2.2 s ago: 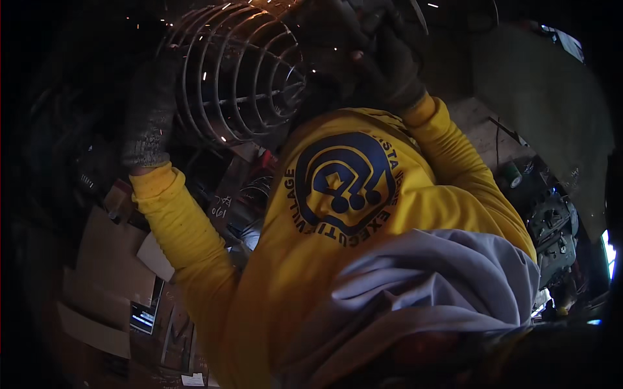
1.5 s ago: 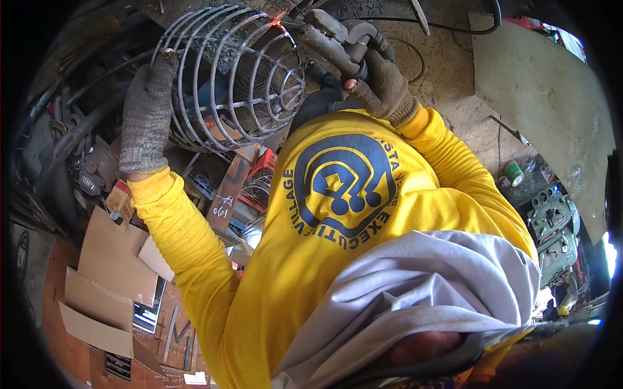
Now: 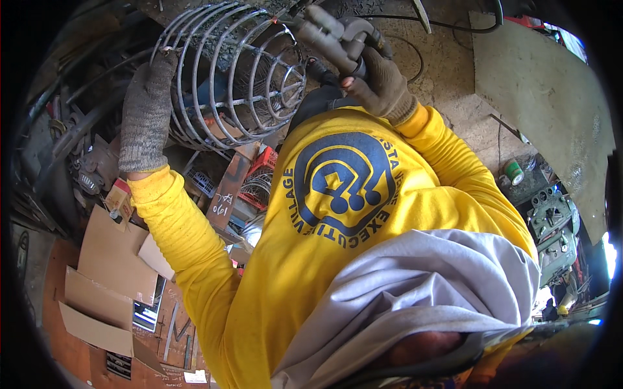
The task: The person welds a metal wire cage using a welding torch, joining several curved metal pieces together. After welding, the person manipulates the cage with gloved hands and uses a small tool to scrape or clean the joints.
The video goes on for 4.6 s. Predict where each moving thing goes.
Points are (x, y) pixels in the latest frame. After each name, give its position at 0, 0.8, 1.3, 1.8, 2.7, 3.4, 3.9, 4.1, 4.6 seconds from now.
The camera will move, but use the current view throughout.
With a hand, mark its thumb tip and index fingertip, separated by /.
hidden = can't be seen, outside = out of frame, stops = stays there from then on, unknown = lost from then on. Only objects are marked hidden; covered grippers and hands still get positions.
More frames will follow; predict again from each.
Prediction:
welding torch (electrode holder): (329, 43) (328, 44) (326, 48) (346, 31) hidden (336, 45) (332, 49) (332, 46) (327, 42)
left hand: (166, 54)/(165, 63) (164, 58)/(163, 67) (165, 57)/(162, 65) (165, 61)/(165, 68) (165, 84)/(157, 66) (154, 83)/(156, 58) (140, 82)/(144, 60) (162, 75)/(160, 62) (160, 61)/(162, 70)
right hand: (341, 83)/(346, 55) (342, 84)/(350, 53) (339, 87)/(347, 52) (349, 85)/(350, 45) (350, 81)/(335, 49) (344, 80)/(331, 55) (348, 82)/(341, 51) stops

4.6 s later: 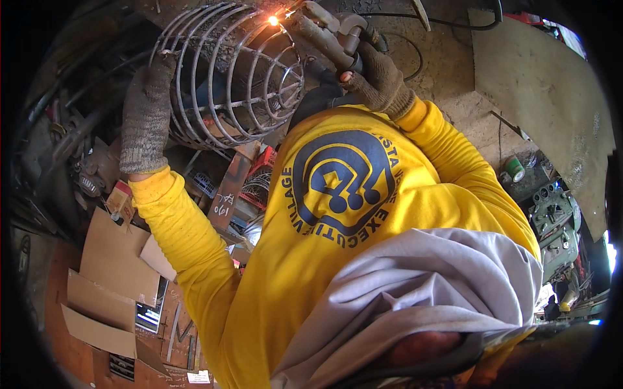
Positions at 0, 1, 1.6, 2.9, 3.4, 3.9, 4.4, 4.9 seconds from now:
curved metal wire cage: (232, 76) (230, 74) (224, 69) (158, 98) (145, 133) (146, 131) (155, 118) (178, 93)
welding torch (electrode holder): (328, 40) (344, 29) (363, 22) hidden hidden hidden hidden hidden
metal chipping hammer: (421, 13) (421, 13) (421, 13) (421, 13) (421, 13) (421, 13) (421, 13) outside
left hand: (163, 57)/(163, 66) (161, 77)/(159, 53) (169, 65)/(168, 74) (112, 163)/(106, 143) (118, 182)/(92, 182) (112, 188)/(107, 174) (113, 163)/(116, 147) (136, 108)/(139, 111)
right hand: (340, 81)/(344, 48) (351, 69)/(345, 37) (368, 73)/(378, 37) unknown

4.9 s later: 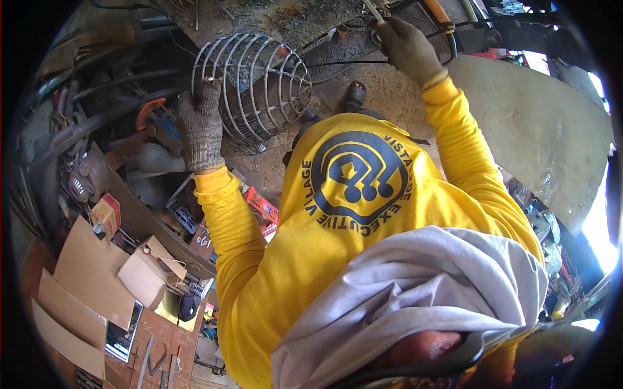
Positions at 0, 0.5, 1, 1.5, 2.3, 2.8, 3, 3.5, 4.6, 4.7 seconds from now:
curved metal wire cage: (253, 85) (255, 83) (261, 78) (269, 73) (268, 72) (266, 73) (267, 71) (268, 68) (292, 63) (292, 63)
metal chipping hammer: (373, 11) (313, 53) (326, 42) (333, 39) (331, 42) (333, 36) (334, 34) (344, 26) (395, 32) (397, 33)
left hand: (215, 80)/(202, 92) (217, 73)/(198, 89) (223, 66)/(204, 82) (231, 62)/(210, 77) (231, 61)/(210, 78) (227, 61)/(210, 79) (227, 62)/(209, 77) (231, 61)/(211, 74) (260, 63)/(241, 65) (258, 63)/(241, 64)
right hand: (376, 35)/(373, 23) (348, 89)/(343, 56) (352, 86)/(352, 53) (356, 86)/(354, 54) (353, 88)/(351, 56) (352, 90)/(354, 54) (354, 89)/(353, 57) (360, 83)/(358, 51) (396, 69)/(397, 53) (398, 68)/(399, 55)

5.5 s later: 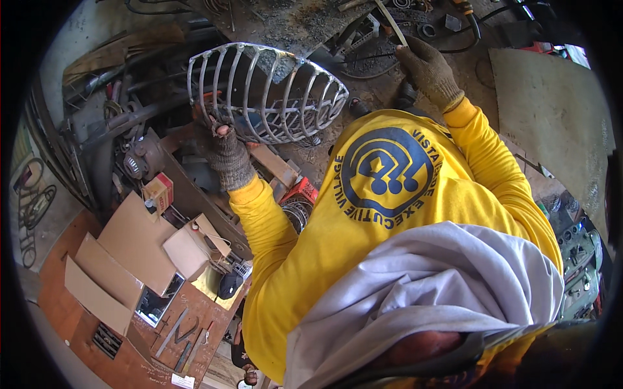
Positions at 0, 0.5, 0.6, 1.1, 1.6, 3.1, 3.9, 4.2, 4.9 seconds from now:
curved metal wire cage: (265, 92) (246, 95) (238, 97) (233, 79) (245, 69) (269, 60) (277, 52) (296, 37) (287, 31)
metal chipping hammer: (389, 19) (383, 18) (383, 20) (381, 24) (330, 44) (343, 39) (349, 43) (363, 37) (353, 44)
left hand: (226, 127)/(200, 113) (198, 140)/(182, 120) (188, 142)/(179, 122) (266, 107)/(259, 100) (269, 117)/(268, 108) (249, 57)/(212, 45) (255, 49)/(216, 39) (278, 27)/(243, 11) (282, 33)/(234, 15)
right hand: (399, 49)/(398, 44) (397, 44)/(391, 48) (397, 44)/(391, 49) (396, 48)/(391, 52) (365, 67)/(361, 47) (374, 78)/(365, 46) (378, 80)/(370, 50) (392, 72)/(388, 44) (383, 78)/(374, 46)

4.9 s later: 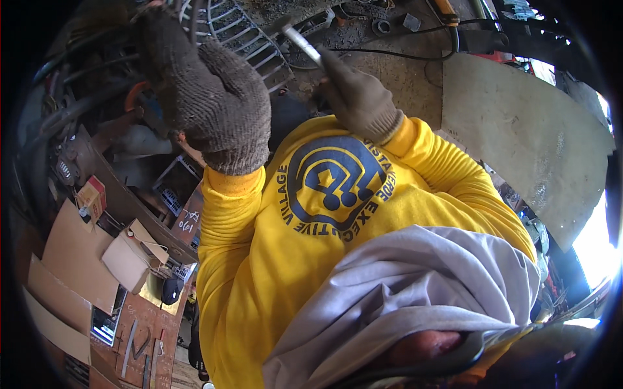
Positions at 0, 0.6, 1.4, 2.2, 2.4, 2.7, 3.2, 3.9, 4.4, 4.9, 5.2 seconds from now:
curved metal wire cage: (226, 34) (232, 28) (237, 35) (243, 16) (232, 14) (223, 18) (221, 19) (204, 20) (229, 8) (211, 27) (230, 24)
metal chipping hammer: (301, 43) (299, 28) (312, 25) (287, 38) (294, 41) (291, 41) (293, 36) (315, 11) (339, 12) (320, 27) (315, 29)
left hand: (220, 36)/(163, 12) (216, 32)/(163, 1) (213, 35)/outside (184, 37)/(150, 8) (194, 31)/(152, 10) (185, 37)/(156, 6) (177, 36)/(161, 6) (174, 36)/(137, 24) (194, 29)/(164, 11) (202, 55)/(143, 46) (239, 51)/(163, 35)
right hand: (329, 84)/(325, 47) (327, 76)/(327, 38) (340, 76)/(337, 39) (321, 83)/(316, 53) (319, 82)/(316, 58) (316, 80)/(312, 57) (318, 72)/(313, 53) (338, 63)/(333, 48) (351, 66)/(351, 56) (333, 62)/(333, 49) (338, 66)/(336, 45)

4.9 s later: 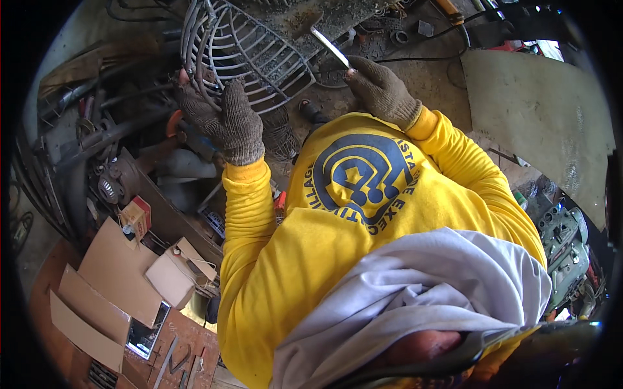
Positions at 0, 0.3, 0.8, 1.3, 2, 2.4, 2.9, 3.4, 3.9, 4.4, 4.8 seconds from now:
curved metal wire cage: (240, 55) (256, 51) (259, 49) (262, 47) (262, 50) (259, 51) (261, 47) (261, 49) (267, 53) stops
metal chipping hammer: (329, 46) (325, 49) (343, 49) (346, 47) (343, 65) (351, 62) (347, 62) (353, 60) (347, 61) (347, 60) (362, 57)
left hand: (237, 79)/(185, 73) (267, 71)/(203, 63) (275, 63)/(208, 50) (275, 58)/(211, 43) (278, 75)/(206, 66) (275, 72)/(205, 67) (281, 63)/(202, 58) (279, 67)/(204, 60) (275, 75)/(212, 71) stops
right hand: (346, 74)/(345, 64) (350, 76)/(346, 59) (358, 83)/(353, 70) (364, 84)/(357, 68) (368, 92)/(364, 77) (366, 91)/(361, 76) (362, 90)/(358, 77) (372, 93)/(367, 86) (370, 89)/(363, 84) (370, 93)/(364, 86) (380, 93)/(370, 86)

